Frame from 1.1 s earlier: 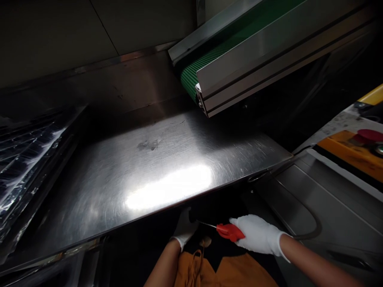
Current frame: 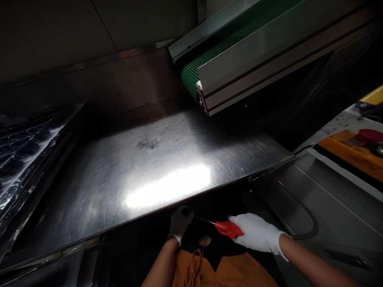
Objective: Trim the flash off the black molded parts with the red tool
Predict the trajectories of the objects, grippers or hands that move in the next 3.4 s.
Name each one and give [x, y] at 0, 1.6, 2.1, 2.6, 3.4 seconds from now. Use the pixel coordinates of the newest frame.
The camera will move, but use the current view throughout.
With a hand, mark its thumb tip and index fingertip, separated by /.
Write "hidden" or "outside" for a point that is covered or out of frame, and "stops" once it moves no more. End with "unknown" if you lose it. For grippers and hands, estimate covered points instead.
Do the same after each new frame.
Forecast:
red-handled trimming tool: [227, 228] [224, 227] [223, 234] [223, 235] [225, 228]
right hand: [237, 240]/[235, 235] [234, 240]/[233, 236] [233, 244]/[230, 238] [234, 248]/[230, 239] [235, 239]/[234, 235]

